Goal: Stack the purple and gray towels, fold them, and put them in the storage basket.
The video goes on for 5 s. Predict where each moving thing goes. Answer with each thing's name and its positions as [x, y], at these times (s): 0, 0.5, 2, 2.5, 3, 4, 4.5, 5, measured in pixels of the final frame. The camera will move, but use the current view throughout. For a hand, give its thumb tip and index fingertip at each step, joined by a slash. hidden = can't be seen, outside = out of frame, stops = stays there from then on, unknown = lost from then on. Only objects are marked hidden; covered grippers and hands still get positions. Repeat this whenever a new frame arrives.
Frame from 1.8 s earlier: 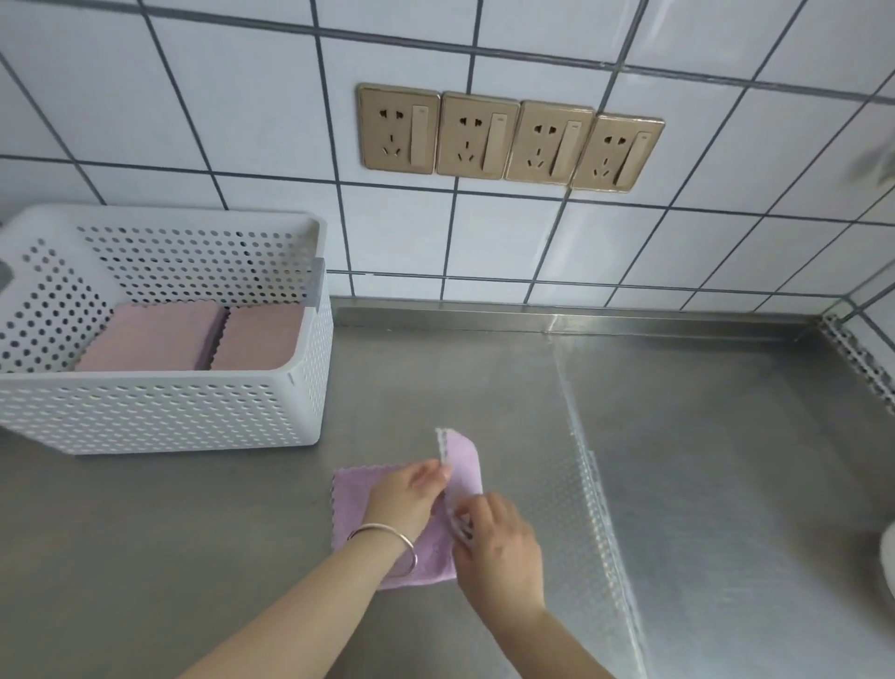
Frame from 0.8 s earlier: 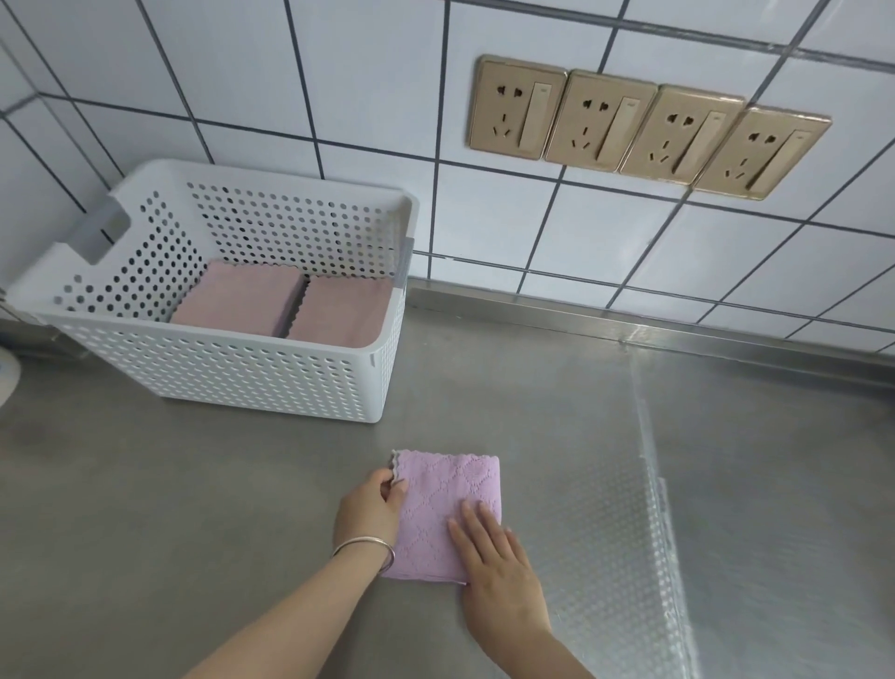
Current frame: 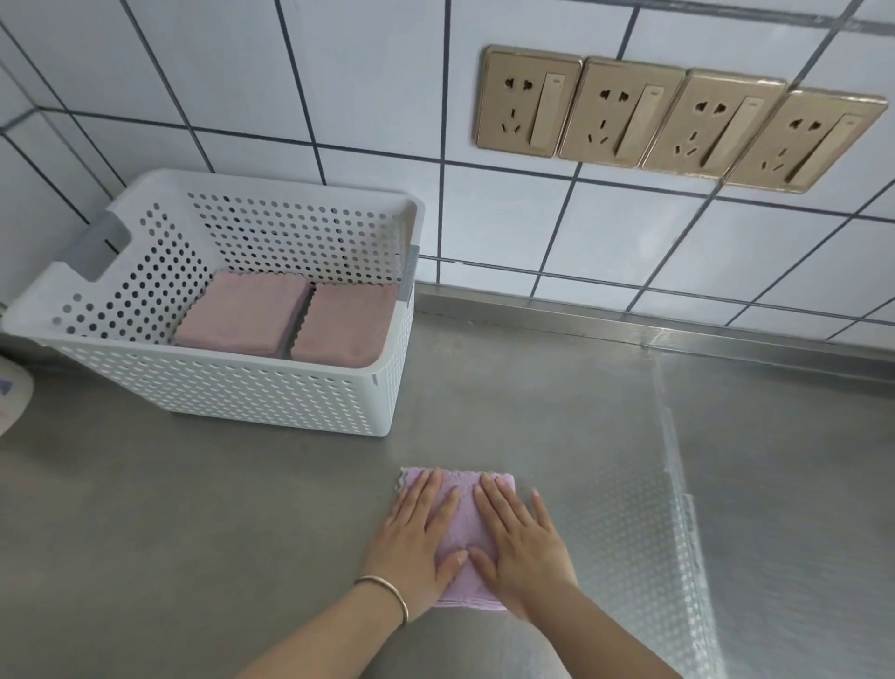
purple towel: [459, 536] [457, 548] [211, 273] [228, 294] [227, 290] [239, 298] [223, 292] [209, 288]
left hand: [462, 554]/[448, 495] [406, 531]/[391, 536] unknown
right hand: [472, 529]/[486, 496] [511, 554]/[511, 537] [279, 283]/[282, 286] [291, 305]/[302, 314] [268, 305]/[272, 317] [360, 292]/[368, 288] [283, 310]/[280, 306] [260, 304]/[262, 305]

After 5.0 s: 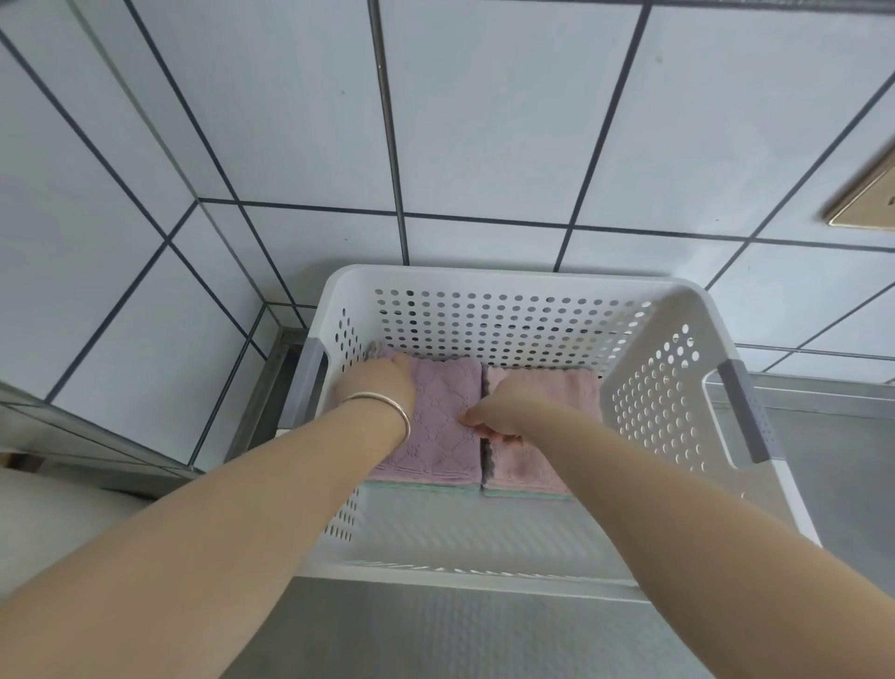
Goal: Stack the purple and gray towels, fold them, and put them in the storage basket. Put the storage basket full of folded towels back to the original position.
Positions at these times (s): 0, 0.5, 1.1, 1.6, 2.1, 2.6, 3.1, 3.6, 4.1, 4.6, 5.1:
white perforated storage basket: [510, 434] [510, 434] [510, 434] [510, 434] [510, 434] [510, 463] [650, 531] hidden hidden hidden hidden
left hand: [387, 379]/[376, 361] [428, 476]/[430, 385] [505, 434]/[500, 363] [511, 467]/[516, 396] [409, 239]/[425, 223] [322, 402]/[318, 417] [369, 391]/[370, 428] outside unknown
right hand: [464, 418]/[482, 426] [434, 453]/[442, 379] [518, 416]/[511, 360] [561, 472]/[542, 382] [565, 317]/[627, 364] [724, 419]/[724, 361] outside unknown

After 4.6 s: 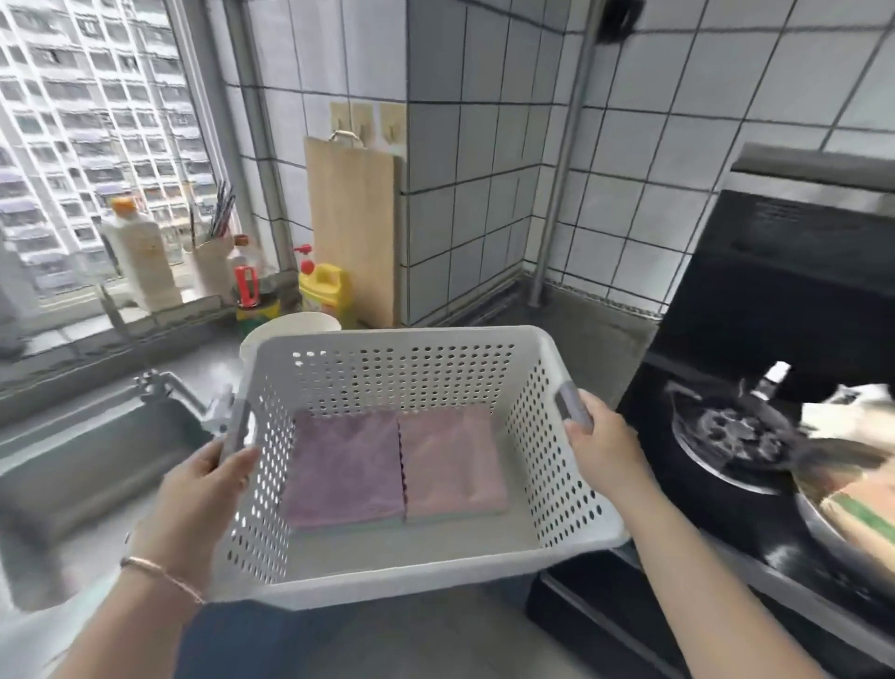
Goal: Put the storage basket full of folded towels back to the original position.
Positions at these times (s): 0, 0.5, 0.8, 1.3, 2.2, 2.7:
white perforated storage basket: [408, 459] [499, 354] [525, 343] [539, 332] [551, 321] [559, 320]
left hand: [254, 444]/[264, 435] [411, 306]/[418, 321] [449, 298]/[456, 313] [475, 301]/[484, 307] [533, 321]/[535, 329] [562, 323]/[562, 331]
right hand: [570, 415]/[564, 385] [610, 337]/[614, 322] [616, 317]/[612, 306] [608, 299]/[603, 292] [607, 310]/[600, 324] [620, 302]/[608, 309]

